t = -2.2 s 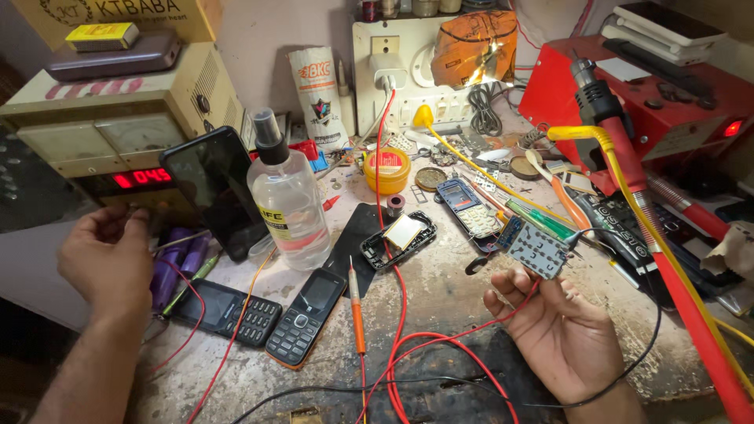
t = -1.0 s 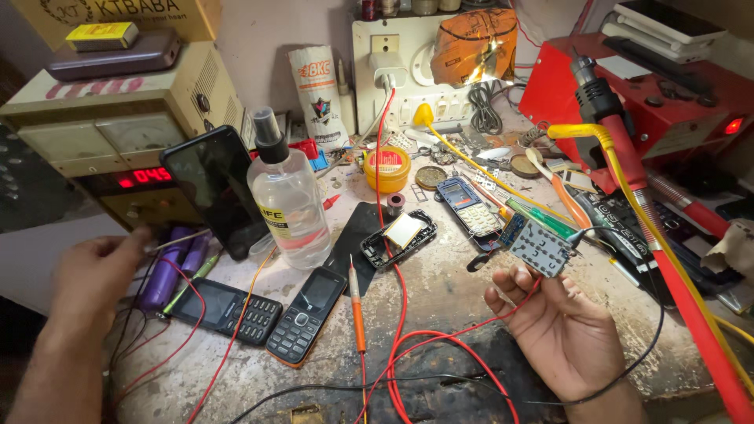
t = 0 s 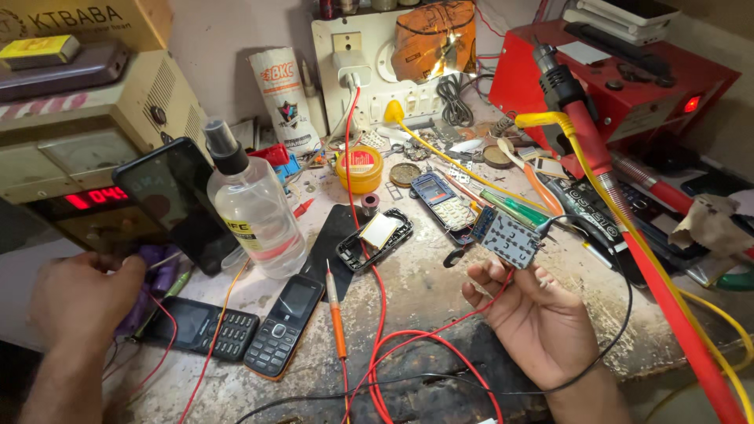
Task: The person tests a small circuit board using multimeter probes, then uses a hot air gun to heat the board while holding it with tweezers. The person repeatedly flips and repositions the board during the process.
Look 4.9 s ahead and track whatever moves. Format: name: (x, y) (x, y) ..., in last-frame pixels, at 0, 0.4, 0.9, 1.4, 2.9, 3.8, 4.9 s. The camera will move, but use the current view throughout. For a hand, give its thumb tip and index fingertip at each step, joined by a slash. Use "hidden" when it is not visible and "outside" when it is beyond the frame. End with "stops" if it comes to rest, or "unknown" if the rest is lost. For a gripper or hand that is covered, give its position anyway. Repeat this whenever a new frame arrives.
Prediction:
small phone circuit board: (508, 238) (505, 239) (506, 238) (506, 238) (492, 257) stops
black test lead: (622, 330) (619, 328) (620, 326) (619, 327) (601, 329) stops
left hand: (132, 262)/(111, 272) (136, 261)/(114, 278) (137, 258)/(118, 276) (97, 240)/(85, 257) (476, 245)/(485, 241) stops
right hand: (531, 267)/(506, 272) (528, 268)/(505, 269) (528, 267)/(509, 268) (528, 266)/(508, 265) (514, 278)/(489, 281) stops

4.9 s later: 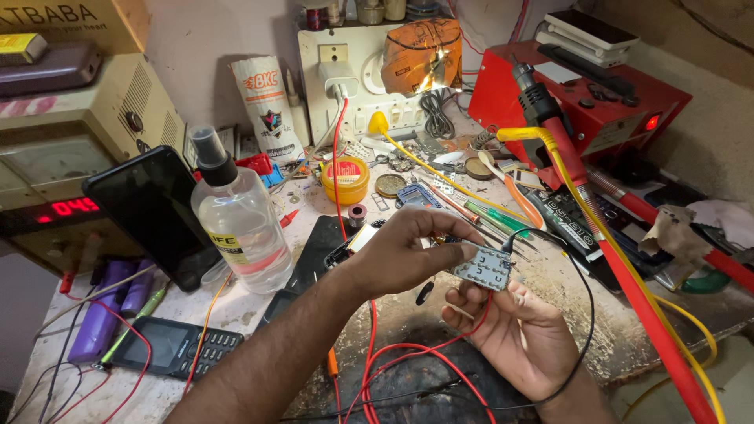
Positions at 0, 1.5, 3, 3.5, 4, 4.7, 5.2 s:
right hand: (507, 285)/(482, 288) (506, 282)/(480, 279) (506, 283)/(483, 286) (506, 286)/(493, 288) (505, 285)/(491, 287) (505, 284)/(500, 291) (506, 282)/(488, 287)

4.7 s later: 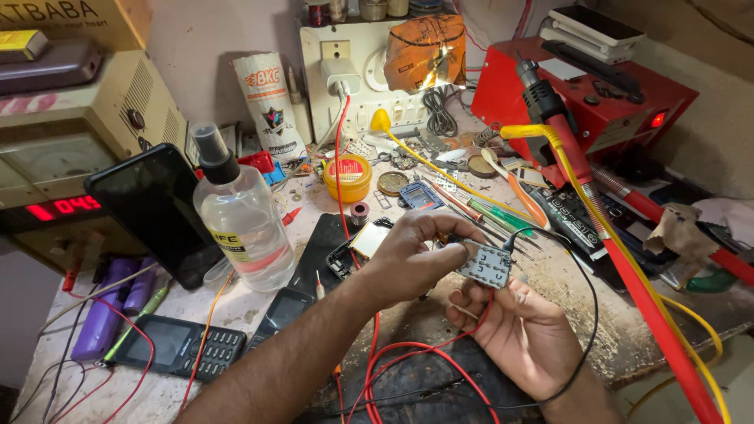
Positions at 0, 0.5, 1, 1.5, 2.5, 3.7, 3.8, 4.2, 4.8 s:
small phone circuit board: (484, 264) (480, 264) (481, 255) (496, 255) (517, 241) (500, 261) (500, 260) (497, 262) (494, 264)
black test lead: (594, 336) (590, 335) (597, 336) (605, 337) (618, 334) (613, 337) stops
left hand: (464, 252)/(477, 246) (468, 247)/(477, 248) (432, 188)/(446, 184) (427, 185)/(444, 203) (454, 212)/(450, 215) (490, 250)/(478, 183) (488, 250)/(475, 184) (485, 248)/(473, 191) (483, 249)/(468, 204)
right hand: (509, 283)/(504, 291) (510, 282)/(492, 287) (510, 276)/(492, 284) (522, 279)/(497, 291) (534, 271)/(514, 270) (515, 290)/(495, 285) (516, 289)/(494, 283) (513, 289)/(491, 286) (509, 290)/(484, 283)

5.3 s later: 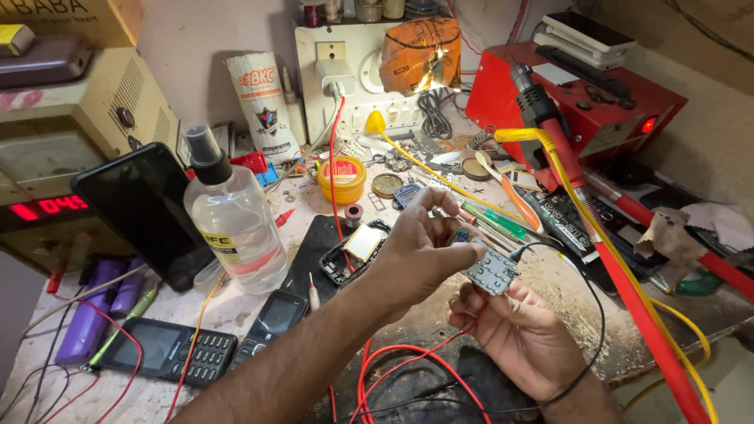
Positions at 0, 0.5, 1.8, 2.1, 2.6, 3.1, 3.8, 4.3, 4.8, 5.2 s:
small phone circuit board: (489, 270) (488, 268) (456, 245) (448, 233) (451, 235) (458, 235) (412, 195) (432, 216) (436, 269) (442, 290)
black test lead: (602, 336) (605, 335) (534, 334) (521, 318) (543, 282) (557, 300) (521, 371) stops
thin red test lead: (426, 353) (426, 352) (439, 360) (441, 360) (448, 339) (452, 341) (435, 352) (438, 359) stops
left hand: (478, 251)/(458, 212) (478, 252)/(460, 213) (450, 236)/(459, 228) (442, 226)/(461, 217) (451, 242)/(445, 203) (463, 253)/(462, 213) (428, 210)/(413, 171) (404, 197)/(427, 180) (421, 237)/(420, 238) (423, 294)/(419, 263)
right hand: (501, 293)/(476, 286) (501, 294)/(476, 285) (468, 279)/(465, 264) (460, 266)/(461, 257) (477, 244)/(464, 238) (466, 234)/(460, 235) (464, 280)/(448, 272) (461, 289)/(467, 261) (449, 293)/(453, 250) (489, 284)/(477, 274)

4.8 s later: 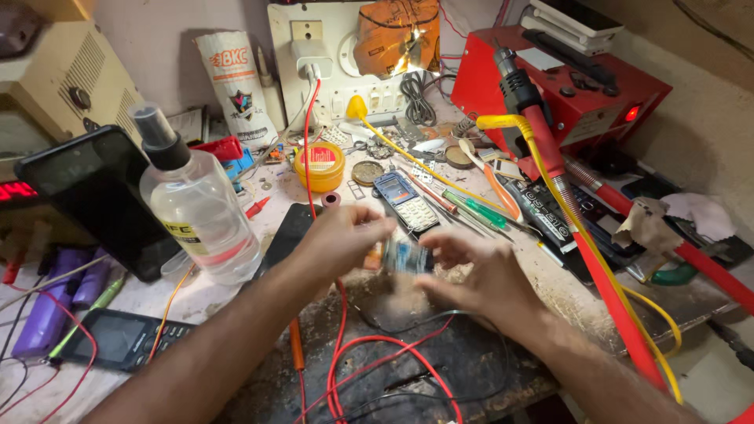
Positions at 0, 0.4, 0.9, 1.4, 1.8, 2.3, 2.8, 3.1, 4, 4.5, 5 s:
small phone circuit board: (406, 258) (412, 279) (411, 276) (411, 275) (405, 278) (403, 262) (405, 259) (408, 261) (403, 254) (406, 255) (399, 247)
black tweezers: (465, 220) (465, 220) (465, 220) (465, 220) (458, 214) (468, 211) (435, 281) (437, 272) (433, 270) (423, 267) (432, 271)
black test lead: (471, 383) (471, 383) (405, 371) (428, 386) stops
thin red test lead: (398, 351) (398, 351) (377, 367) (385, 361) stops
left hand: (392, 225)/(392, 226) (392, 284)/(389, 251) (400, 302)/(386, 271) (398, 306)/(387, 266) (391, 298)/(386, 267) (393, 288)/(381, 256) (397, 288)/(385, 254) (398, 289)/(387, 254) (406, 280)/(388, 243) (409, 285)/(389, 243) (412, 277)/(384, 238)
right hand: (418, 282)/(424, 238) (460, 272)/(449, 262) (460, 423)/(446, 404) (454, 247)/(466, 233) (479, 230)/(485, 232) (464, 251)/(457, 224) (428, 280)/(424, 264) (434, 278)/(438, 266) (436, 277)/(436, 260) (431, 268)/(432, 256) (430, 275)/(437, 263)

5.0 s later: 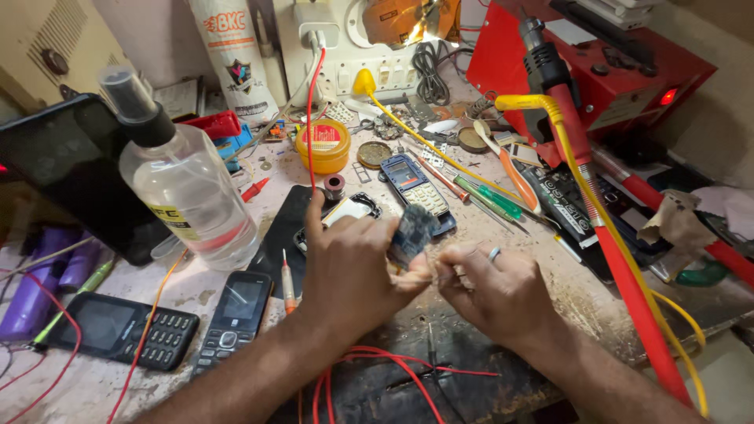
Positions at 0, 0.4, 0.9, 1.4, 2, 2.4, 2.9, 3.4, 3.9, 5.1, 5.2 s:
small phone circuit board: (411, 234) (407, 233) (414, 242) (393, 228) (396, 235) stops
black tweezers: (459, 271) (480, 221) (455, 244) (472, 272) stops
yellow soldering iron: (512, 102) (512, 102) (512, 102) (512, 102) (510, 89) (430, 126) (511, 131) (539, 240) (533, 238) (620, 290) (616, 352)
left hand: (424, 267)/(395, 223) (417, 258)/(391, 215) (415, 266)/(393, 231) (394, 253)/(374, 212) (396, 262)/(379, 225) (392, 263)/(378, 227) (393, 263)/(377, 231) (392, 265)/(379, 231) (392, 265)/(379, 231) (398, 262)/(378, 229) (399, 263)/(380, 229)
right hand: (444, 265)/(453, 253) (459, 236)/(466, 221) (446, 256)/(452, 254) (480, 205)/(512, 155) (481, 97)/(484, 90) (401, 132)/(408, 124) (475, 144)/(478, 136) (507, 235)/(518, 229) (500, 234)/(510, 228) (590, 291)/(613, 287) (581, 333)/(612, 323)

